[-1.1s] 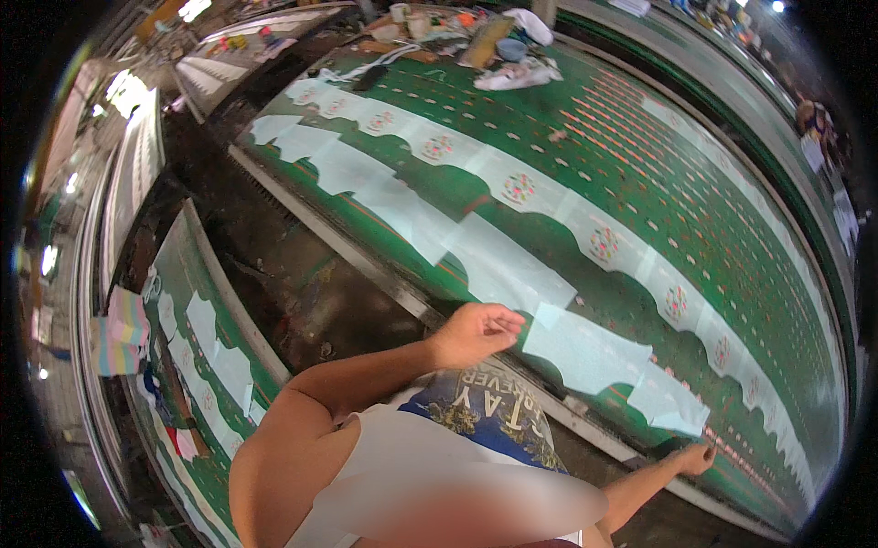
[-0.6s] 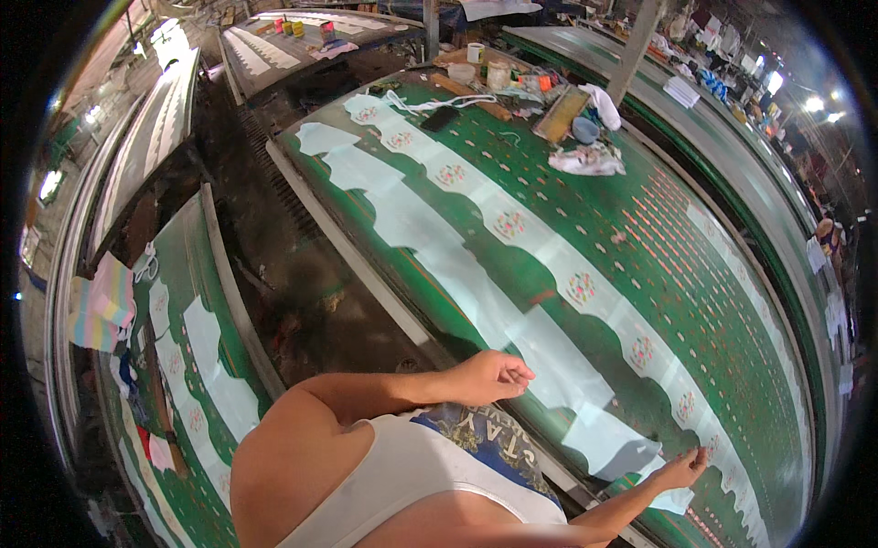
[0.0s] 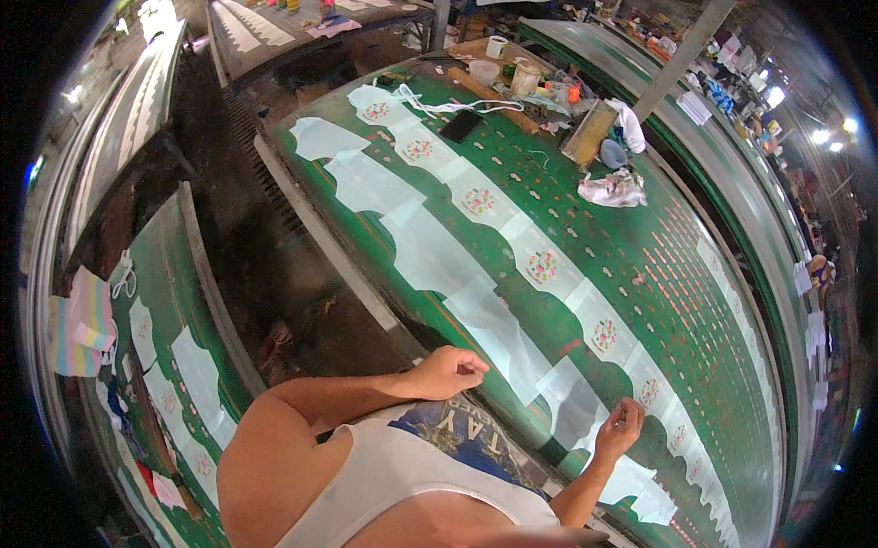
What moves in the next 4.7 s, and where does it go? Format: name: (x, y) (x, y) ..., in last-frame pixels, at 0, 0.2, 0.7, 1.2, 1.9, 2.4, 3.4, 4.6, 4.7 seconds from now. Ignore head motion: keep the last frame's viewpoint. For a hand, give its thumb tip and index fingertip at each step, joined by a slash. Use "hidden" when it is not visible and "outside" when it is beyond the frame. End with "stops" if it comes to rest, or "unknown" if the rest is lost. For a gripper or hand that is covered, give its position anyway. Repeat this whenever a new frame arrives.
black smartphone: (461, 126) (461, 126) (461, 126) (464, 125) (484, 139) (486, 139) (474, 138) stops
left hand: (480, 381)/(487, 372) (469, 354)/(460, 356) (436, 181)/(432, 164) (465, 147)/(451, 122) (484, 156)/(485, 132) (483, 154)/(486, 130) (423, 168)/(427, 142) (173, 74)/(169, 71) (146, 90)/(142, 85)
right hand: (623, 410)/(626, 403) (622, 399)/(626, 391) (584, 390)/(588, 381) (482, 345)/(484, 334) (448, 338)/(451, 322) (436, 337)/(439, 323) (454, 324)/(457, 313) (333, 200)/(328, 191) (335, 198)/(329, 189)

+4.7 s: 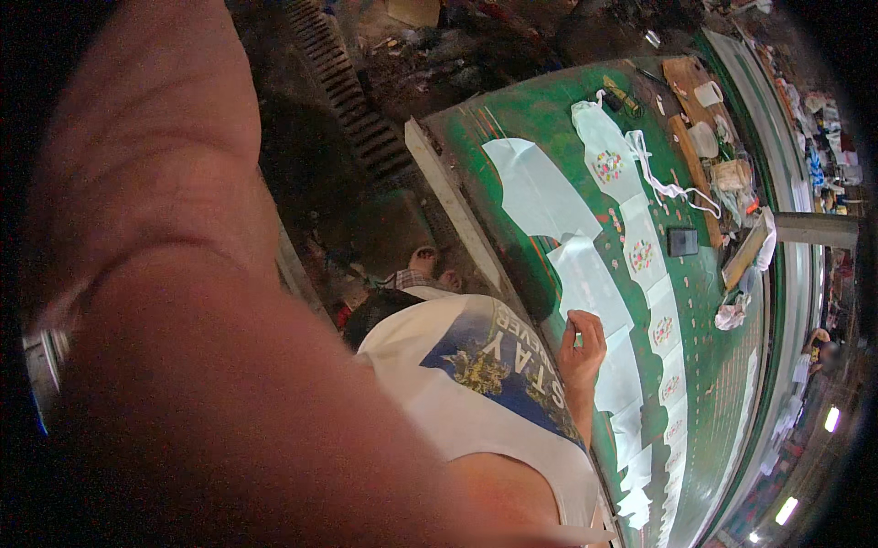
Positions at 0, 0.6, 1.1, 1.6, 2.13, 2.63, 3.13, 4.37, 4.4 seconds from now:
right hand: (573, 325)/(572, 316) (583, 306)/(584, 298) (586, 233)/(589, 223) (478, 90)/(483, 82) (474, 94)/(481, 92) (475, 92)/(482, 88) (470, 104)/(484, 103) (534, 28)/(536, 32) (534, 30)/(536, 34)

